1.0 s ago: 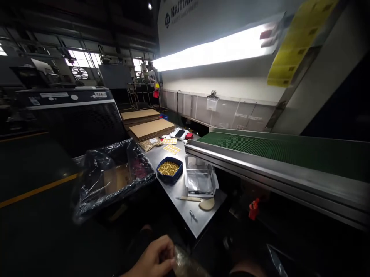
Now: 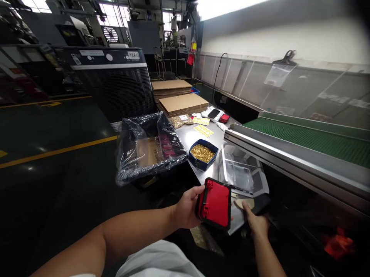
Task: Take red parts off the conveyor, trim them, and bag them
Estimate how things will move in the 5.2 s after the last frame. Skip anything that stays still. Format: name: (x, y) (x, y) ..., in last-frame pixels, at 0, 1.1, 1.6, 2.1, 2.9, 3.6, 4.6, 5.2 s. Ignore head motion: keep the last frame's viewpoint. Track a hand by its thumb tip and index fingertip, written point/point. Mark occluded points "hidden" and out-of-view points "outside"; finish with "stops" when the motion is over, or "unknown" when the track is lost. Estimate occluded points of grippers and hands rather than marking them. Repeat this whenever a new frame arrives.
red and black plastic housing: (215, 203) (219, 219) (219, 222) (217, 226) (220, 218) (215, 215) (216, 212) (216, 227)
half-round wooden scraper: (244, 203) (242, 241) (248, 239) (246, 213) (242, 206) stops
metal nail clipper: hidden hidden hidden hidden hidden (228, 213) (233, 255) (247, 224)
left hand: (204, 182)/(226, 197) (214, 195)/(228, 213) (212, 195)/(228, 214) (207, 194)/(230, 218) (224, 253)/(224, 196) (216, 241)/(220, 193) (220, 241)/(227, 199) outside/(233, 208)
right hand: (243, 202)/(254, 205) (228, 228)/(230, 220) (236, 235)/(239, 223) (239, 205)/(250, 207) (235, 224)/(232, 209) (225, 214)/(233, 212) (225, 260)/(229, 242) (251, 234)/(253, 218)

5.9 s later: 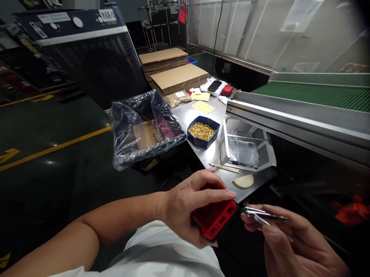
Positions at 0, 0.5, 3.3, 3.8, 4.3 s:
red and black plastic housing: (215, 216) (215, 219) (214, 201) stops
left hand: (217, 250)/(236, 195) (218, 255)/(238, 199) (227, 239)/(231, 187) (228, 236)/(229, 185) (230, 257)/(230, 181)

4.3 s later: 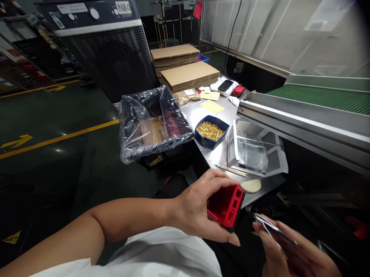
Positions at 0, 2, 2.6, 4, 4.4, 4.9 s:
red and black plastic housing: (226, 205) (186, 213) (207, 215) (210, 235) (210, 237) (212, 239)
metal nail clipper: (272, 229) (233, 207) (217, 203) (219, 210) (218, 209) (231, 218)
left hand: (242, 262)/(244, 184) (201, 202)/(197, 210) (199, 171)/(222, 194) (203, 179)/(225, 208) (203, 181)/(226, 211) (206, 182)/(230, 214)
right hand: (264, 231)/(273, 219) (231, 213)/(233, 211) (215, 211)/(216, 203) (219, 219)/(217, 200) (221, 219)/(217, 201) unknown

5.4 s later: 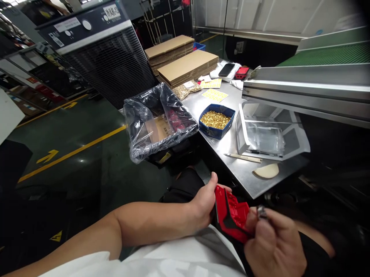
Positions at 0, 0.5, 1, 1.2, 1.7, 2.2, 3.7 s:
red and black plastic housing: (232, 215) (246, 221) (248, 222) (248, 209) (261, 217) (265, 227) (230, 206)
metal nail clipper: (262, 213) (270, 197) (275, 195) (283, 198) (304, 209) (317, 221) (252, 183)
left hand: (210, 172)/(231, 190) (241, 206)/(244, 186) (254, 244)/(252, 204) (251, 233)/(237, 195) (253, 227)/(246, 201) (261, 235)/(238, 209) (234, 198)/(244, 188)
right hand: (257, 218)/(257, 210) (278, 196)/(260, 196) (285, 193)/(266, 196) (287, 197)/(271, 196) (322, 217)/(288, 205) (328, 238)/(295, 218) (248, 184)/(258, 181)

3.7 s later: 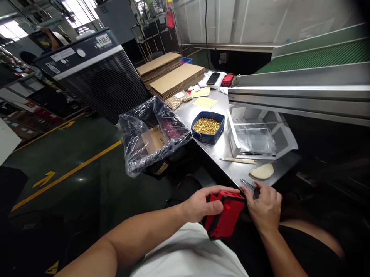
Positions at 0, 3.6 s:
red and black plastic housing: (224, 214) (187, 200)
left hand: (225, 205)/(238, 192) (189, 184)/(191, 194)
right hand: (245, 187)/(256, 182) (249, 135)/(251, 137)

